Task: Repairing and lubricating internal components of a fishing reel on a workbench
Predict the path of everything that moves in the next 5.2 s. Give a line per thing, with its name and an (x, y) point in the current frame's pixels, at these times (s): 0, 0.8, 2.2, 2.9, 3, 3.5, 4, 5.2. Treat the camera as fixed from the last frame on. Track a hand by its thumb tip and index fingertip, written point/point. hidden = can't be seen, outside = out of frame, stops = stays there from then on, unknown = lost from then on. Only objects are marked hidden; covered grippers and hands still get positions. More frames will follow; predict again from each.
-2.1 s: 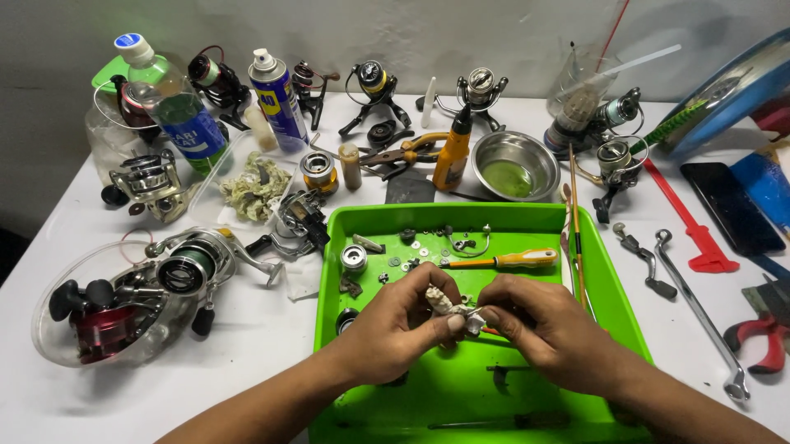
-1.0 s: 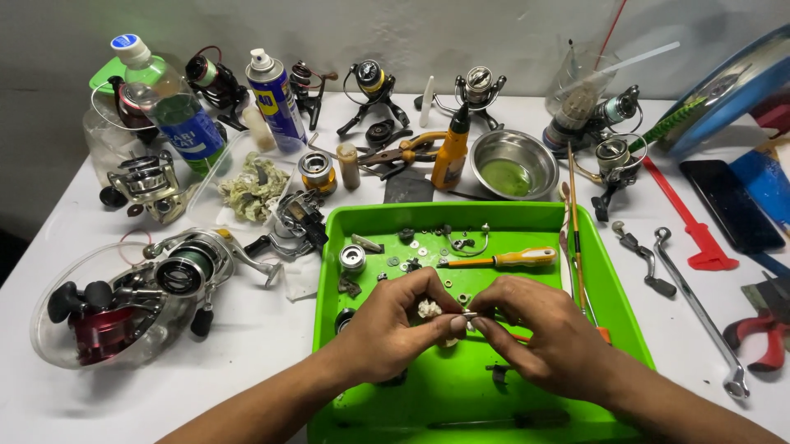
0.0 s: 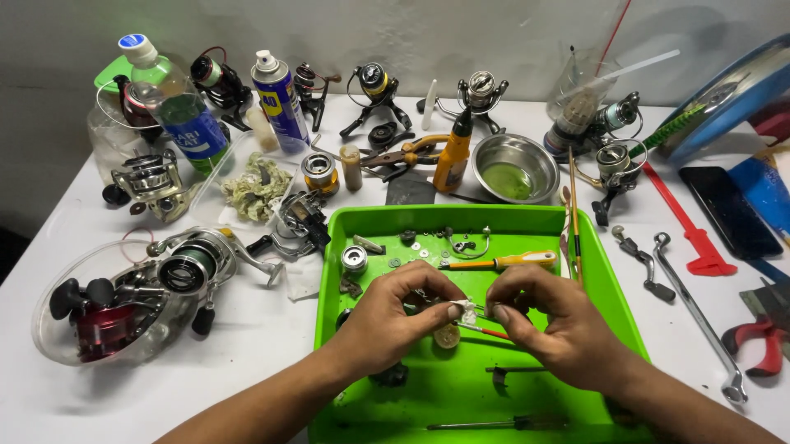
crumpled white tissue: (462, 311) (462, 326) (460, 334) stops
left hand: (462, 310)/(462, 304) (468, 322)/(461, 316) (468, 324)/(465, 317) (465, 321)/(461, 318) (464, 321)/(460, 318) (461, 310)/(460, 319) (468, 324)/(463, 319) (468, 316)/(468, 313)
right hand: (497, 312)/(492, 302) (471, 341)/(481, 313) (479, 322)/(484, 315) (478, 322)/(485, 319) (476, 333)/(481, 310) (475, 324)/(480, 314) (484, 320)/(478, 311) (497, 321)/(494, 309)

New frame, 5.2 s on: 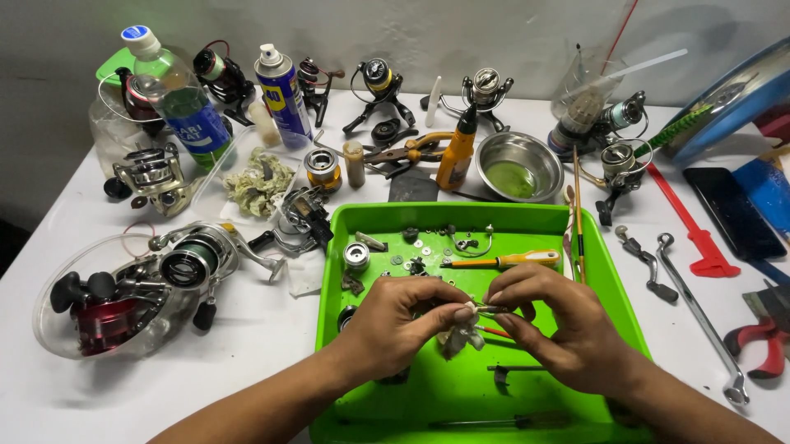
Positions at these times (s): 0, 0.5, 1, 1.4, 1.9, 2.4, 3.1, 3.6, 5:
crumpled white tissue: (462, 331) (461, 322) (470, 325) (472, 332) (471, 322) (463, 340) (461, 334) (463, 336) (464, 352)
small metal pinion gear shaft: (489, 308) (476, 301) (479, 309) (477, 312) (480, 314) (476, 317) (476, 316) (476, 321) (483, 317)
left hand: (472, 313)/(471, 310) (462, 299)/(470, 294) (468, 313)/(469, 311) (470, 325)/(467, 313) (471, 326)/(468, 305) (475, 330)/(466, 327) (462, 326)/(460, 324) (472, 334)/(463, 327) (472, 329)/(471, 319)
right hand: (501, 318)/(497, 306) (502, 316)/(477, 304) (493, 317)/(487, 312) (487, 328)/(481, 311) (490, 324)/(485, 310) (486, 334)/(480, 317) (482, 321)/(476, 310) (483, 327)/(479, 318) (475, 340)/(483, 319)

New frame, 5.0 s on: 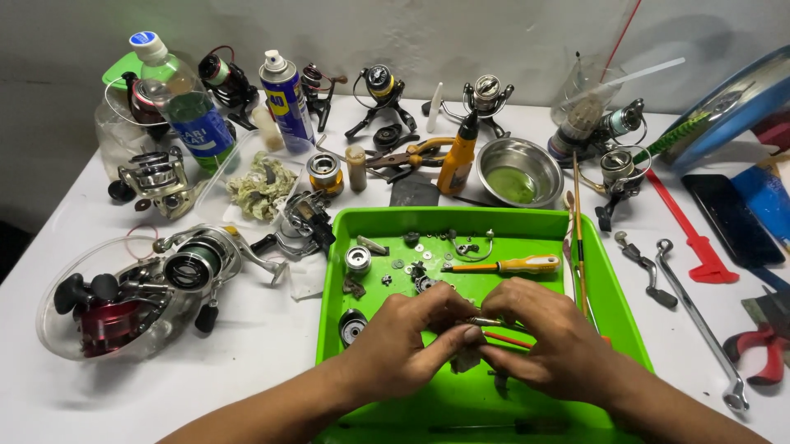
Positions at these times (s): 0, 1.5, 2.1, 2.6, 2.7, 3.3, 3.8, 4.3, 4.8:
crumpled white tissue: (465, 355) (478, 324) (491, 312) (478, 315) (477, 315) (477, 317) stops
right hand: (476, 344)/(484, 323) (485, 329)/(482, 319) (500, 313)/(499, 304) (485, 332)/(482, 309) (485, 331)/(479, 313) (480, 331)/(477, 312) (491, 330)/(480, 308) (491, 320)/(479, 306) (484, 325)/(470, 307)

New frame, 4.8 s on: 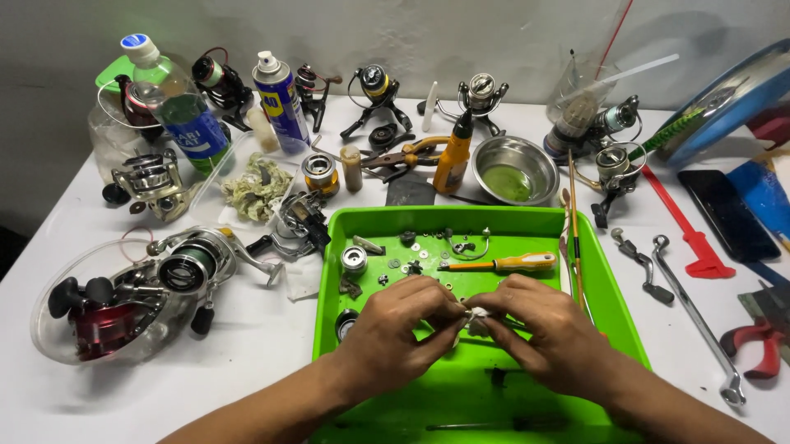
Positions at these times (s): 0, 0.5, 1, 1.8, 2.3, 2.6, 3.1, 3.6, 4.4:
left hand: (462, 321)/(454, 319) (464, 325)/(457, 321) (465, 326)/(455, 325) (467, 330)/(461, 329) (469, 328)/(452, 337) (469, 334)/(453, 334) (469, 330)/(459, 325) stops
right hand: (479, 323)/(466, 305) (496, 319)/(483, 305) (480, 325)/(471, 313) (478, 323)/(479, 311) (481, 322)/(483, 310) (478, 326)/(480, 316) stops

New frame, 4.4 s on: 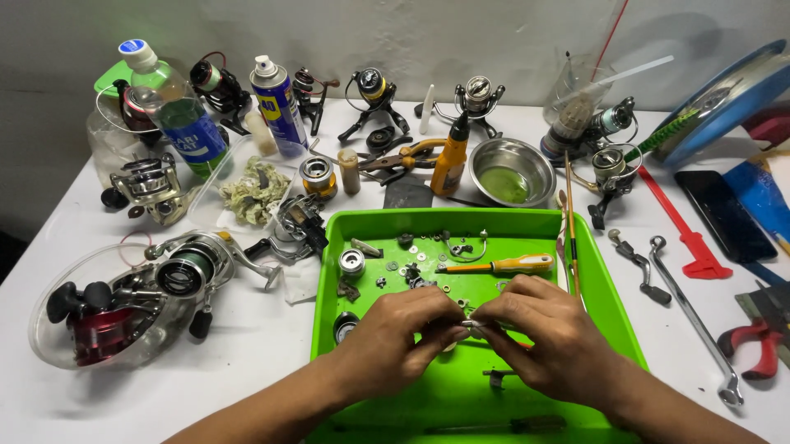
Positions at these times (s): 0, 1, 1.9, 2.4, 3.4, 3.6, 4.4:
crumpled white tissue: (472, 326) (475, 327) (485, 307) (477, 337) (417, 400) stops
left hand: (467, 336)/(456, 329) (469, 332)/(462, 334) (466, 325)/(456, 328) (467, 330)/(459, 328) (461, 320)/(457, 311) (463, 323)/(456, 314) (468, 332)/(458, 322)
right hand: (477, 326)/(479, 319) (478, 330)/(481, 320) (486, 317)/(483, 300) (473, 331)/(467, 313) (481, 326)/(476, 303) (477, 326)/(474, 315) (478, 331)/(477, 323)

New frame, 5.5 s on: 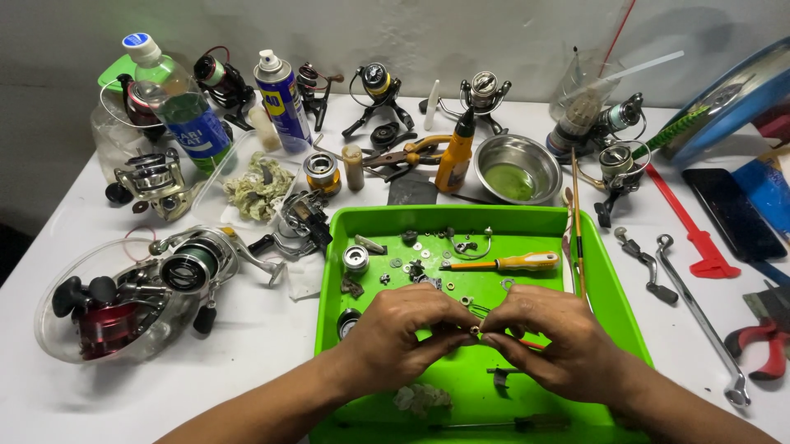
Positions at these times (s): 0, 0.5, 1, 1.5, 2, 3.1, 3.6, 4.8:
small metal pinion gear shaft: (475, 331) (478, 329) (476, 326) (481, 331) (481, 325) (477, 313) stops
left hand: (474, 341)/(478, 326) (470, 335)/(478, 326) (469, 334)/(482, 323) (471, 339)/(484, 331) (473, 335)/(482, 324) (465, 319)/(464, 315) (464, 319)/(468, 310) (466, 315)/(461, 309)
right hand: (486, 337)/(486, 334) (484, 334)/(485, 341) (493, 327)/(490, 343) (488, 328)/(503, 340) (490, 321)/(495, 340) (484, 322)/(490, 315) (489, 322)/(486, 312) (485, 320)/(478, 308)

